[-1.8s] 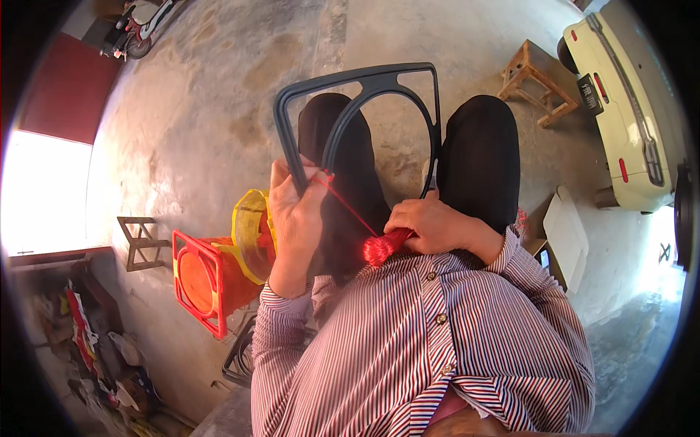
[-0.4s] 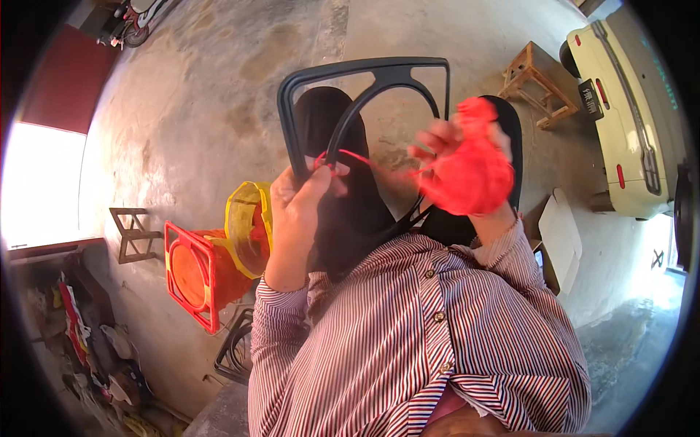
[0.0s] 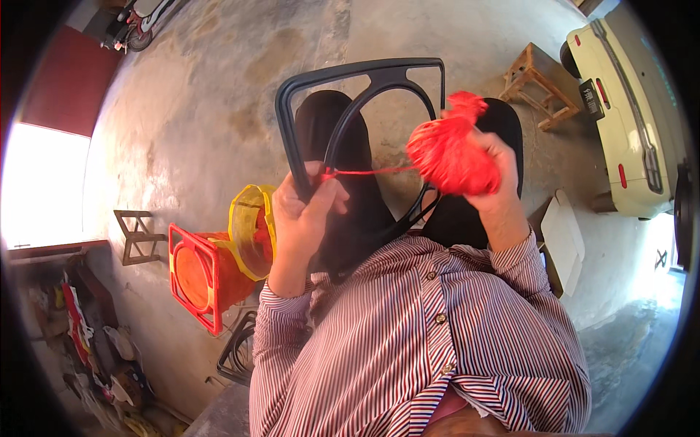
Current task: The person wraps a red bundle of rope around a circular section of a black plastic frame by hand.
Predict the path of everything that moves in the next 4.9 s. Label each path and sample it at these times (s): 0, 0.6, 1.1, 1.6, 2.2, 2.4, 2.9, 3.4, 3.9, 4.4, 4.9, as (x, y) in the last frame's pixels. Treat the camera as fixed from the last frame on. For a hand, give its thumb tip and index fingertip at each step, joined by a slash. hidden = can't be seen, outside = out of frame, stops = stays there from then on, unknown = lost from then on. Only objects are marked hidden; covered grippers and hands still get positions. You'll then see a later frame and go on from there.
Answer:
black plastic frame: (370, 153) (392, 158) (388, 160) (373, 154) (381, 156) (377, 158) (366, 154) (385, 154) (399, 162) (378, 156) (386, 157)
red rope bundle: (455, 151) (368, 178) (400, 135) (483, 143) (375, 186) (423, 158) (484, 127) (370, 173) (375, 126) (444, 164) (390, 179)
left hand: (332, 181)/(330, 172) (354, 182)/(357, 149) (351, 186)/(347, 183) (329, 173)/(334, 168) (348, 178)/(344, 173) (334, 170)/(342, 178) (317, 167)/(324, 165) (365, 178)/(362, 142) (365, 197)/(355, 181) (339, 175)/(344, 173) (352, 177)/(351, 171)
right hand: (488, 119)/(465, 109) (412, 124)/(384, 139) (432, 115)/(408, 117) (501, 105)/(487, 106) (353, 185)/(361, 157) (405, 151)/(412, 131) (517, 100)/(498, 100) (353, 139)/(354, 128) (403, 96)/(381, 100) (468, 128)/(423, 131) (363, 184)/(369, 159)

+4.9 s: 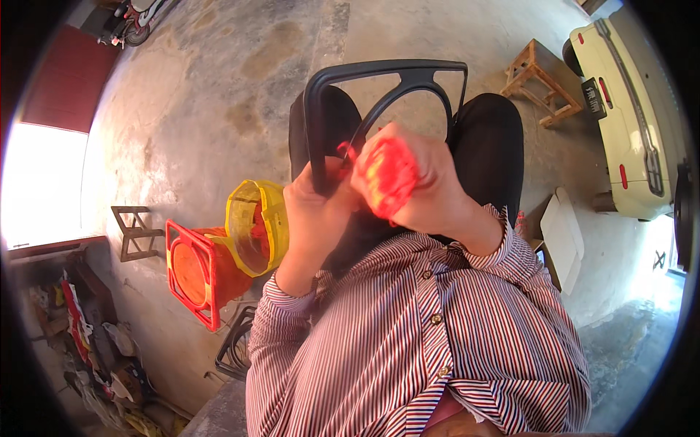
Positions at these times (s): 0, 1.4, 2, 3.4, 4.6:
black plastic frame: (385, 153) (382, 153) (376, 155) (401, 161) (410, 169)
red rope bundle: (388, 177) (354, 153) (434, 166) (367, 204) (381, 212)
left hand: (349, 173)/(348, 168) (350, 192)/(346, 145) (343, 184)/(339, 180) (374, 188)/(366, 145) (391, 208)/(385, 158)
right hand: (360, 182)/(367, 156) (410, 125)/(393, 124) (462, 122)/(434, 121) (379, 125)/(349, 131) (384, 127)/(359, 138)

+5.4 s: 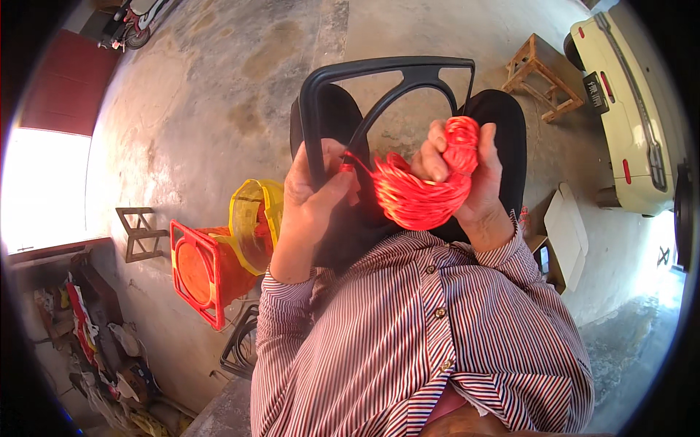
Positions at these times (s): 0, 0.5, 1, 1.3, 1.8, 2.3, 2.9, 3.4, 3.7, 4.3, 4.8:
black plastic frame: (384, 153) (376, 149) (388, 150) (403, 153) (374, 146) (372, 146) (402, 152) (375, 146) (375, 147) (395, 150) (383, 149)
red rope bundle: (434, 184) (460, 107) (368, 156) (384, 150) (467, 229) (402, 157) (386, 152) (464, 180) (467, 148) (371, 152) (409, 149)
left hand: (349, 171)/(344, 150) (340, 166)/(340, 157) (361, 176)/(360, 133) (368, 205)/(377, 149) (331, 164)/(332, 150) (332, 170)/(326, 162) (366, 196)/(373, 154) (339, 163)/(334, 148) (334, 165)/(329, 144) (370, 187)/(370, 148) (347, 176)/(344, 160)
right hand: (496, 118)/(447, 149) (507, 83)/(484, 71) (378, 139)/(369, 123) (389, 96)/(357, 101) (489, 251)/(443, 217) (420, 134)/(401, 125) (387, 105)/(365, 109) (506, 155)/(469, 144) (475, 109)/(453, 106) (403, 117)/(385, 125) (441, 139)/(415, 127)

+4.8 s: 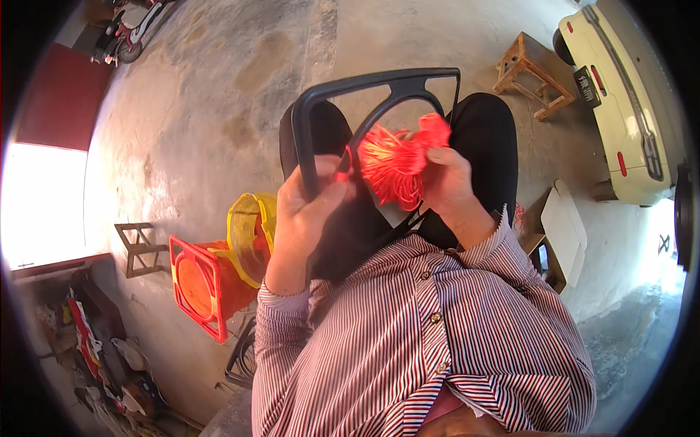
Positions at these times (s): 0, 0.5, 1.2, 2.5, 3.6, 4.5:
black plastic frame: (375, 161) (375, 162) (371, 156) (363, 158) (400, 164) (382, 159)
red rope bundle: (401, 158) (459, 99) (397, 148) (513, 253) (393, 139) (384, 180)
left hand: (341, 189)/(337, 174) (339, 176)/(339, 158) (324, 183)/(322, 168) (321, 177)/(319, 157) (368, 206)/(376, 170) (349, 187)/(350, 164)
right hand: (433, 147)/(406, 136) (511, 93)/(489, 75) (425, 156)/(403, 109) (560, 228)/(502, 245) (406, 100)/(383, 102) (401, 164)/(387, 136)

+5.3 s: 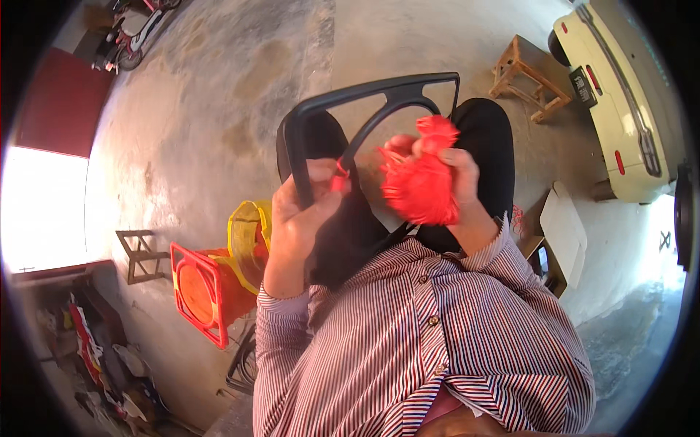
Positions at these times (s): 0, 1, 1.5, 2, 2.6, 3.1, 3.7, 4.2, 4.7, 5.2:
black plastic frame: (372, 166) (382, 170) (379, 170) (370, 166) (373, 168) (387, 172) (365, 171) (358, 166) (354, 188) (376, 211)
red rope bundle: (424, 176) (357, 179) (392, 144) (424, 200) (400, 169) (375, 178) (467, 173) (476, 177) (363, 185) (391, 185)
left hand: (335, 197)/(335, 178) (362, 210)/(355, 154) (348, 211)/(350, 179) (338, 190)/(332, 147) (335, 194)/(336, 175) (353, 222)/(356, 168) (327, 203)/(327, 175) (318, 200)/(310, 158) (329, 159)/(349, 166) (347, 183)/(369, 185)
right hand: (432, 140)/(410, 137) (402, 138)/(380, 149) (423, 132)/(390, 123) (457, 191)/(409, 168) (413, 154)/(395, 132) (413, 131)/(386, 137) (480, 121)/(445, 130) (481, 130)/(457, 148) (355, 153)/(356, 143) (393, 136)/(347, 137)

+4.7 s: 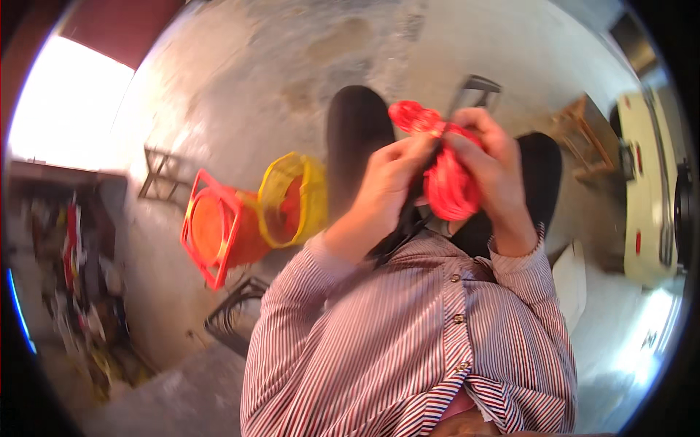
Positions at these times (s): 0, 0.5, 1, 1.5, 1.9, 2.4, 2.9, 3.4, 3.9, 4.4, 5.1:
black plastic frame: (435, 166) (448, 194) (440, 150) (432, 154) (445, 153) (460, 154) (417, 143) (453, 153) (463, 159) (438, 146) (487, 161)
red rope bundle: (445, 166) (469, 176) (511, 193) (467, 160) (430, 161) (464, 150) (542, 164) (441, 170) (456, 149) (515, 184) (451, 199)
left hand: (424, 132)/(437, 146) (432, 159)/(449, 169) (399, 155)/(402, 135) (382, 144)/(400, 143) (404, 132)/(417, 125) (398, 137)/(427, 149) (375, 138)/(381, 124) (408, 135)/(431, 133) (399, 149)/(428, 154) (394, 144)/(400, 127) (430, 164)/(463, 141)
right hand: (451, 135)/(450, 128) (486, 135)/(444, 120) (565, 171)/(519, 166) (502, 136)/(482, 124) (481, 131)/(466, 128) (498, 142)/(477, 129) (565, 139)/(549, 130) (460, 149)/(455, 139) (492, 140)/(474, 125) (543, 153)/(521, 147) (493, 152)/(461, 144)

